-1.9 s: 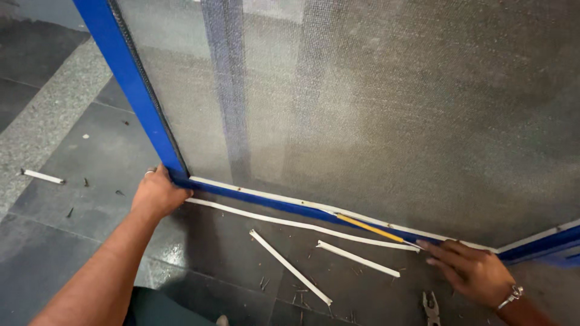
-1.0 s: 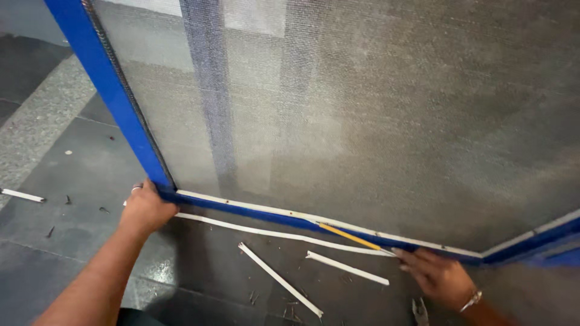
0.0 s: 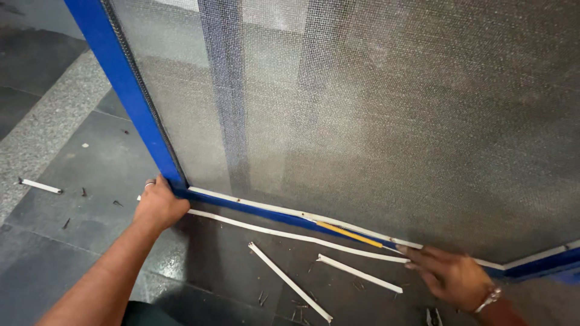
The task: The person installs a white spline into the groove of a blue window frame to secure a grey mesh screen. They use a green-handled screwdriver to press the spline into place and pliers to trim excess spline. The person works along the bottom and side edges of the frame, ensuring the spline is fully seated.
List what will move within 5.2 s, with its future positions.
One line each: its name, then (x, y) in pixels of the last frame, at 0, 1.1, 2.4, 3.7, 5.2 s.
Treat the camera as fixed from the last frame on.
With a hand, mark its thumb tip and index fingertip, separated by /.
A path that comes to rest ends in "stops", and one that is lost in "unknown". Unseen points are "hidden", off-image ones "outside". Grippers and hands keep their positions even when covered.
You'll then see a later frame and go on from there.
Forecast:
green-handled screwdriver: (381, 245) (361, 241) (334, 233) (334, 225) (328, 217)
left hand: (181, 201)/(162, 179) (182, 201)/(161, 180) (189, 198)/(165, 179) (194, 196)/(173, 179) (201, 196)/(180, 179)
right hand: (416, 270)/(399, 244) (394, 264)/(377, 239) (372, 265)/(370, 249) (364, 247)/(350, 226) (357, 237)/(342, 216)

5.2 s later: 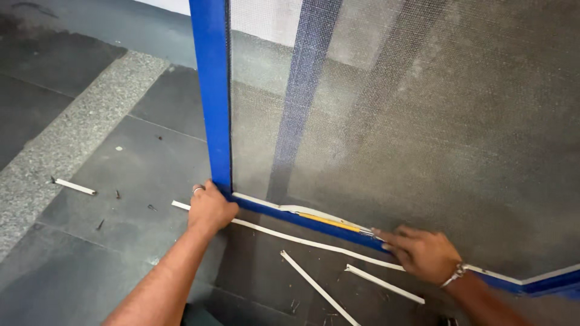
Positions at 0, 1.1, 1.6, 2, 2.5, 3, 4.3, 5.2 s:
green-handled screwdriver: (358, 229) (349, 228) (307, 198) (341, 233) (329, 240) (487, 283) outside (546, 318)
long white spline strip: (335, 218) (335, 218) (332, 222) (339, 218) (339, 221) (334, 222) outside (340, 205)
left hand: (230, 204)/(208, 186) (227, 199)/(220, 186) (227, 197)/(220, 183) (228, 193)/(224, 183) (231, 195)/(223, 187) (308, 221)/(307, 221) (522, 263)/(528, 230) (366, 209)/(355, 205)
right hand: (386, 248)/(371, 228) (371, 247)/(363, 228) (341, 202)/(341, 196) (363, 256)/(357, 236) (352, 261)/(352, 241) (458, 319)/(477, 311) (519, 315)/(525, 316) (504, 308)/(511, 310)

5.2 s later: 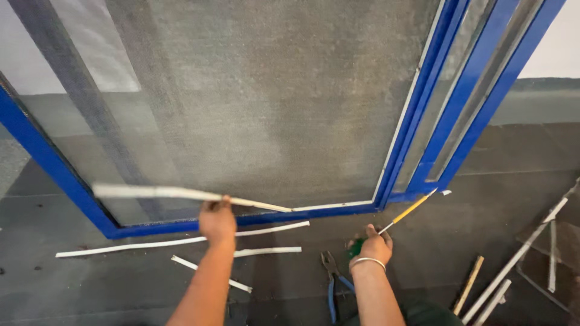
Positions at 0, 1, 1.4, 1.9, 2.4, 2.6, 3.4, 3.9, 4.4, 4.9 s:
green-handled screwdriver: (397, 219) (427, 235) (365, 207) (294, 233) (214, 224) (218, 224) (226, 227) stops
long white spline strip: (195, 195) (173, 214) (212, 264) stops
left hand: (227, 192)/(222, 192) (241, 211)/(241, 208) (250, 263)/(253, 259) (238, 240)/(239, 245) (153, 217)/(163, 219) (158, 215)/(168, 218) (168, 218)/(177, 236) (169, 216)/(179, 231) (171, 212)/(178, 231) (182, 217)/(153, 233)
right hand: (370, 226)/(378, 225) (402, 229)/(401, 229) (339, 219)/(344, 215) (334, 220)/(332, 218) (393, 197)/(406, 190) (384, 200)/(401, 193) (379, 203)/(401, 192) (371, 208)/(415, 197) stops

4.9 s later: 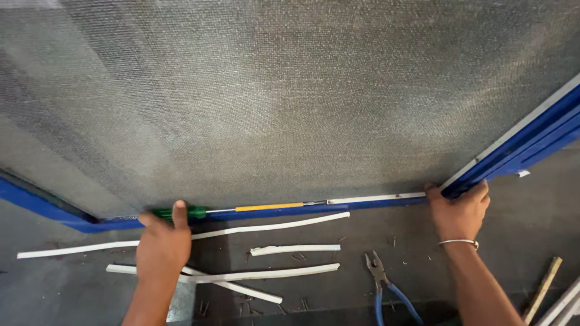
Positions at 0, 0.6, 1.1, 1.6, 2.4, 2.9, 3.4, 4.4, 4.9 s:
green-handled screwdriver: (237, 209) (239, 208) (249, 176) (209, 184) (354, 193) (367, 192) (370, 192) (373, 184) (400, 193)
blue-handled pliers: (382, 284) (382, 284) (382, 284) (382, 284) (382, 284) (382, 284) (382, 284) (379, 265) (514, 224)
left hand: (180, 202)/(142, 220) (182, 206)/(145, 222) (243, 206)/(231, 202) (207, 178)/(216, 179) (355, 183)/(350, 169) (369, 178)/(365, 165) (371, 179)/(367, 166) (385, 171)/(379, 149) (434, 162)/(420, 155)
right hand: (429, 188)/(481, 179) (429, 190)/(488, 181) (427, 194)/(476, 182) (428, 191)/(459, 187) (407, 191)/(442, 166) (404, 197)/(443, 172) (391, 214)/(426, 185) (376, 265)/(390, 249) (487, 240)/(495, 195)

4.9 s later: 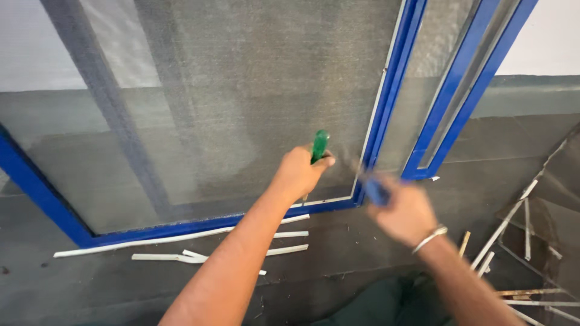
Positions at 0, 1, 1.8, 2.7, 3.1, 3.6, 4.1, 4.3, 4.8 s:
green-handled screwdriver: (312, 175) (312, 171) (311, 170) (310, 173) (312, 180) (318, 272) (358, 225) (340, 203) (328, 286)
blue-handled pliers: (367, 181) (497, 33) (446, 33) (374, 253) stops
left hand: (332, 159)/(327, 158) (331, 151)/(327, 160) (329, 150)/(326, 156) (275, 224)/(274, 210) (274, 219)/(274, 213) stops
right hand: (375, 206)/(375, 179) (384, 107)/(390, 92) (388, 76)/(393, 68) (342, 148)/(347, 142) (293, 154)/(291, 159) (303, 312)/(299, 299) (392, 253)/(380, 235) (369, 215)/(357, 203) (314, 298)/(312, 277)

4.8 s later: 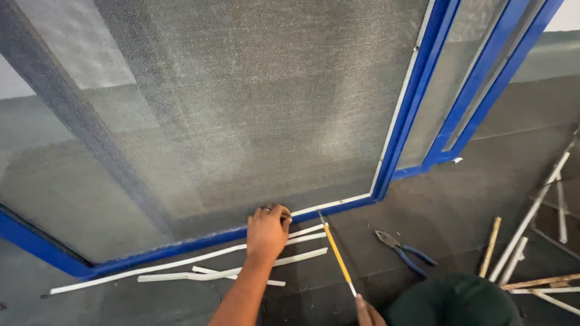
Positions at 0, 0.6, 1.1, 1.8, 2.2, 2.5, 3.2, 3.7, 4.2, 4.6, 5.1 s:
green-handled screwdriver: (351, 283) (378, 250) (391, 241) (373, 217) (369, 179) (361, 163) (358, 159) (344, 163) (347, 165) (352, 160) (364, 158)
blue-handled pliers: (401, 249) (401, 249) (401, 249) (401, 249) (401, 249) (402, 250) (430, 184) (479, 193) (402, 266) (438, 229) (420, 146)
left hand: (289, 219)/(285, 215) (290, 215)/(287, 215) (292, 214)/(287, 214) (312, 215)/(302, 197) (393, 182)/(395, 167) (390, 163)/(390, 158) (382, 161)/(383, 159) (370, 160)/(370, 158) (373, 161)/(373, 160) (377, 159)/(378, 158) (384, 157)/(384, 156)
right hand: (338, 299)/(334, 279) (425, 293)/(409, 259) (424, 270)/(420, 249) (370, 190)/(379, 177) (365, 130)/(367, 121) (392, 254)/(400, 225) (435, 202)/(424, 187) (482, 183)/(460, 202) (389, 255)/(394, 263) (415, 238)/(423, 238) (450, 138)/(446, 124)

